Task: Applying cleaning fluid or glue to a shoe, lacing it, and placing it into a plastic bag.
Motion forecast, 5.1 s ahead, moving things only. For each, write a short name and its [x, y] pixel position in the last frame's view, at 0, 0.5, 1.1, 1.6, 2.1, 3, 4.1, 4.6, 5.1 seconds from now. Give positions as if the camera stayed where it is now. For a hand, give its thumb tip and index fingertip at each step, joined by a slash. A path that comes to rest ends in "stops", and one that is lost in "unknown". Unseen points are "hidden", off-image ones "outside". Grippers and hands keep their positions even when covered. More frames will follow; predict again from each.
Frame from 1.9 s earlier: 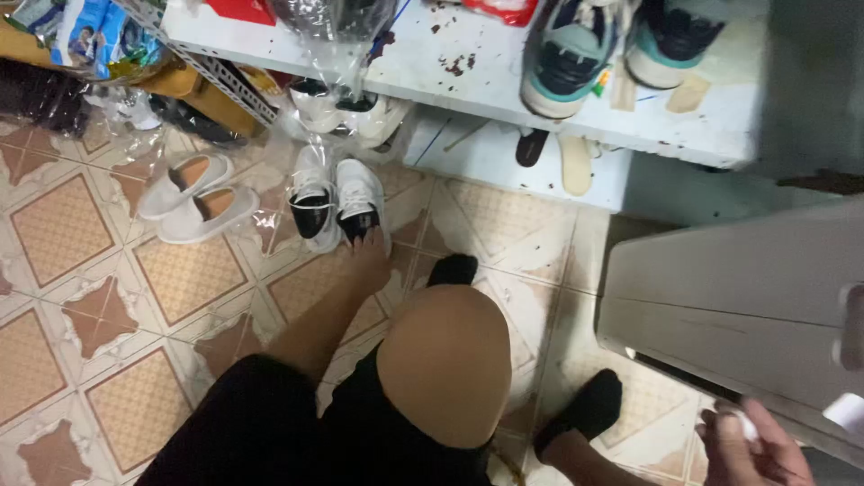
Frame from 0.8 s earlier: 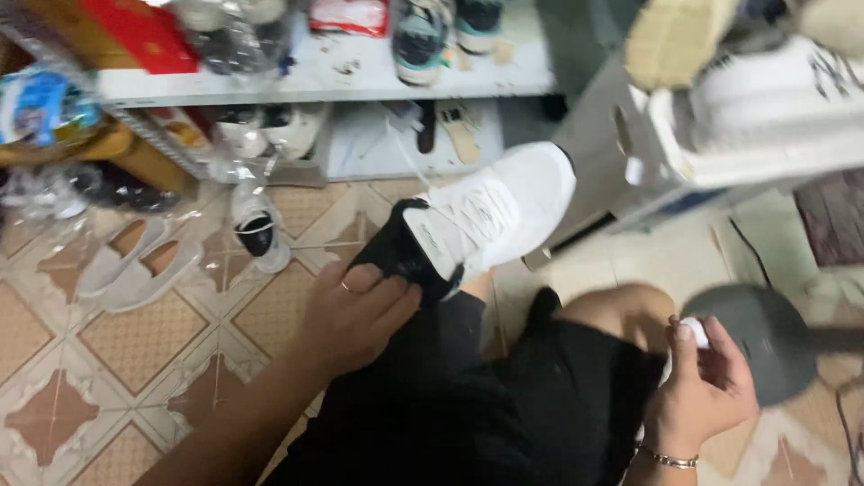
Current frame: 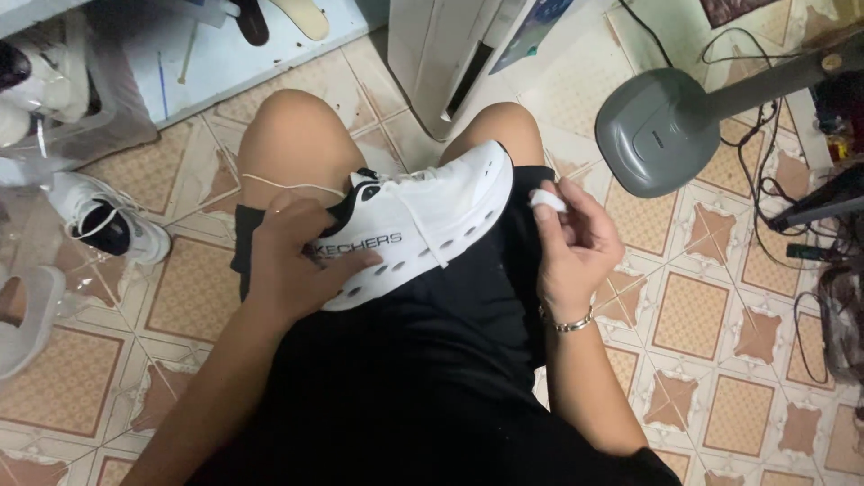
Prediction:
white Skechers sneaker: [412, 227] [403, 255] stops
small white cotton wad: [547, 201] [529, 221] [518, 217] [522, 218] [498, 246] [487, 262] [524, 228] [507, 256] [525, 209]
right hand: [543, 208]/[564, 185] [526, 222]/[535, 214] [516, 210]/[515, 208] [507, 226]/[508, 224] [500, 239]/[502, 233] [493, 255]/[496, 245] [516, 233]/[520, 234] [501, 253]/[507, 248] [522, 209]/[517, 209]

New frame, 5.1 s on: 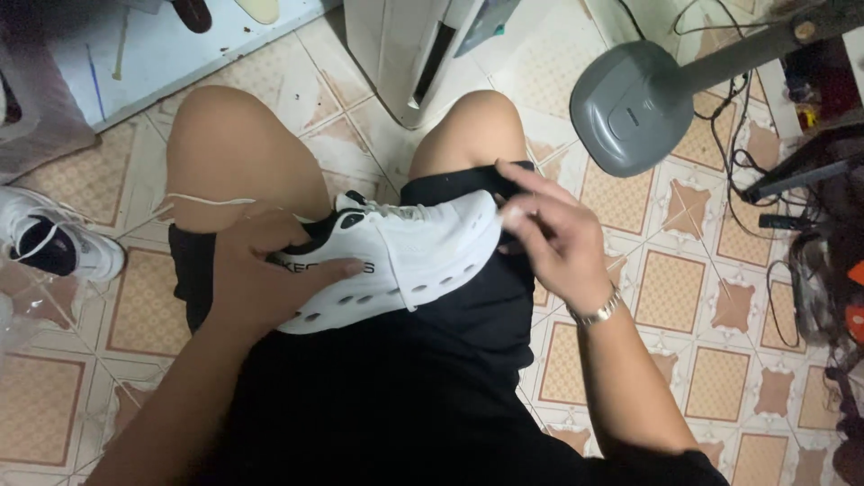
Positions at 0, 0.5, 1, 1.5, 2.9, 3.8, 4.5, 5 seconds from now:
white Skechers sneaker: [389, 262] [390, 262] [393, 266] [406, 267] [431, 262] [435, 258] stops
small white cotton wad: [510, 213] [509, 211] [494, 251] [486, 267] [450, 313] [441, 314] [460, 291] [499, 262]
left hand: [356, 266]/[318, 254] [360, 268]/[320, 257] [360, 272]/[324, 254] [377, 268]/[327, 272] [407, 268]/[365, 313] [414, 270]/[372, 313] [424, 269]/[367, 317] [419, 272]/[363, 316]
right hand: [508, 213]/[502, 213] [501, 222]/[504, 222] [482, 263]/[489, 257] [486, 260]/[489, 260] [468, 290]/[467, 290] [436, 322]/[441, 320] [455, 289]/[465, 285] [477, 268]/[485, 266]

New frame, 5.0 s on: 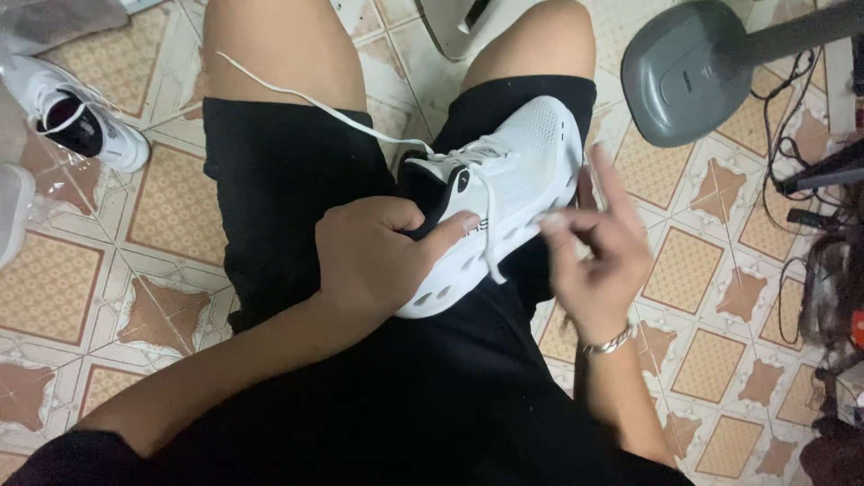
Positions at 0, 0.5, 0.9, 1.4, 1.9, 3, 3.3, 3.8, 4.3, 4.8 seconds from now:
white Skechers sneaker: [489, 203] [484, 206] [521, 192] [561, 184] [553, 180] [562, 169] [567, 173] [582, 168] [576, 176] [571, 172]
small white cotton wad: [551, 221] [519, 239] [629, 220] [531, 275] [540, 279] [554, 260] [579, 265] [578, 292] [554, 297] [558, 288]
left hand: [469, 220]/[404, 258] [454, 222]/[398, 257] [514, 241]/[486, 216] [579, 200]/[524, 219] [572, 204]/[512, 223] [573, 203]/[515, 224] [594, 192]/[530, 219] [641, 175]/[568, 209] [637, 181]/[574, 217] [643, 191]/[578, 219]
right hand: [525, 225]/[534, 224] [514, 241]/[516, 242] [641, 219]/[641, 219] [537, 276]/[540, 270] [550, 268]/[551, 261] [545, 272]/[548, 267] [567, 268]/[564, 269] [569, 282]/[576, 282] [558, 298]/[569, 295] [583, 278]/[587, 275]

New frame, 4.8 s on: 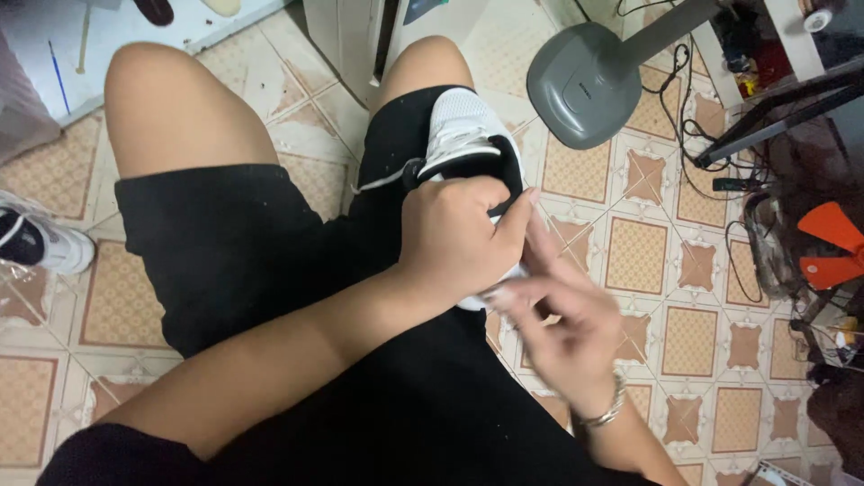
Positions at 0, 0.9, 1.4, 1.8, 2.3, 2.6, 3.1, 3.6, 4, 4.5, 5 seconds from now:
white Skechers sneaker: [473, 189] [474, 187] [494, 186] [462, 197] [400, 219] [400, 214] [396, 211] [392, 213] [393, 212] [407, 213] [407, 231]
small white cotton wad: [497, 294] [527, 249] [577, 233] [573, 260] [476, 265] [491, 252] [475, 257] [484, 250] [471, 243] [499, 233] [448, 214]
left hand: [536, 193]/[490, 229] [529, 189]/[497, 230] [553, 196]/[509, 200] [566, 199]/[490, 222] [483, 180]/[441, 218] [482, 173]/[443, 208] [480, 169]/[442, 203] [479, 154]/[440, 193] [485, 153]/[448, 191] [463, 201]/[439, 177] [448, 175]/[401, 192]
right hand: [516, 280]/[521, 277] [521, 262]/[526, 269] [573, 234]/[571, 228] [579, 254]/[582, 249] [480, 264]/[488, 259] [480, 259]/[482, 254] [481, 252]/[488, 248] [500, 230]/[498, 236] [470, 240]/[474, 240] [496, 231]/[500, 229] [461, 206]/[469, 208]

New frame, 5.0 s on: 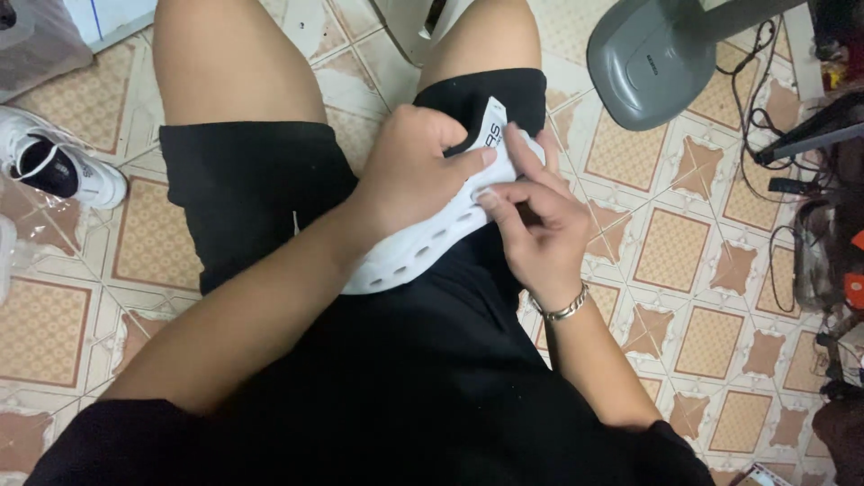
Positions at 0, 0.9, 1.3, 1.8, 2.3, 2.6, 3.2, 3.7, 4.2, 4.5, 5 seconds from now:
white Skechers sneaker: [439, 209] [453, 203] [455, 197] [455, 196] [458, 196] [457, 192] [453, 185] [455, 186] [460, 179] stops
small white cotton wad: [483, 194] [521, 205] [567, 172] [552, 165] [547, 176] [537, 172] [521, 170] [515, 190] [439, 262] [429, 264] [508, 192]
left hand: [491, 152]/[436, 166] [507, 150]/[459, 170] [497, 139]/[447, 158] [500, 145]/[448, 157] [504, 133]/[472, 138] [505, 124]/[469, 131] [492, 114]/[468, 128] [492, 114]/[458, 124] [497, 112]/[467, 134] [503, 109]/[466, 146] [493, 117]/[452, 149]
right hand: [499, 187]/[506, 190] [515, 201]/[525, 208] [578, 164]/[575, 167] [554, 154]/[553, 157] [538, 176]/[539, 180] [531, 174]/[535, 177] [531, 172]/[528, 174] [497, 192]/[502, 197] [454, 245]/[462, 249] [441, 253]/[444, 259] [513, 189]/[514, 193]

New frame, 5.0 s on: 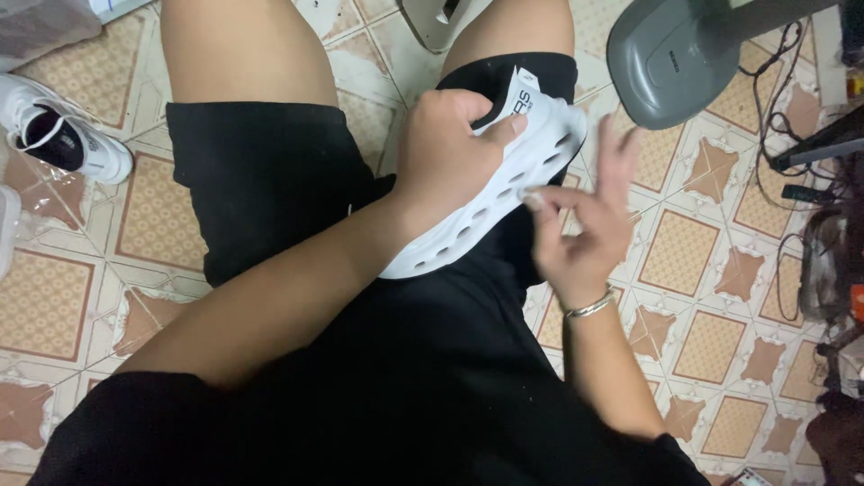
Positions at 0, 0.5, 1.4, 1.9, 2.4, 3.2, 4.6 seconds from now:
white Skechers sneaker: [483, 182] [478, 190] [493, 175] [544, 183] [525, 221] [527, 230] [513, 231]
small white cotton wad: [529, 196] [522, 206] [574, 174] [491, 299] [590, 276] [549, 312] [562, 299]
left hand: [520, 119]/[476, 149] [516, 131]/[464, 155] [442, 297]/[442, 189] [518, 293]/[518, 176] [593, 342]/[583, 181] [577, 333]/[574, 193] [564, 335]/[544, 196]
right hand: [534, 193]/[535, 197] [523, 202]/[523, 208] [574, 172]/[580, 174] [492, 305]/[503, 297] [589, 283]/[593, 275] [574, 303]/[575, 299] [569, 288]/[567, 286]

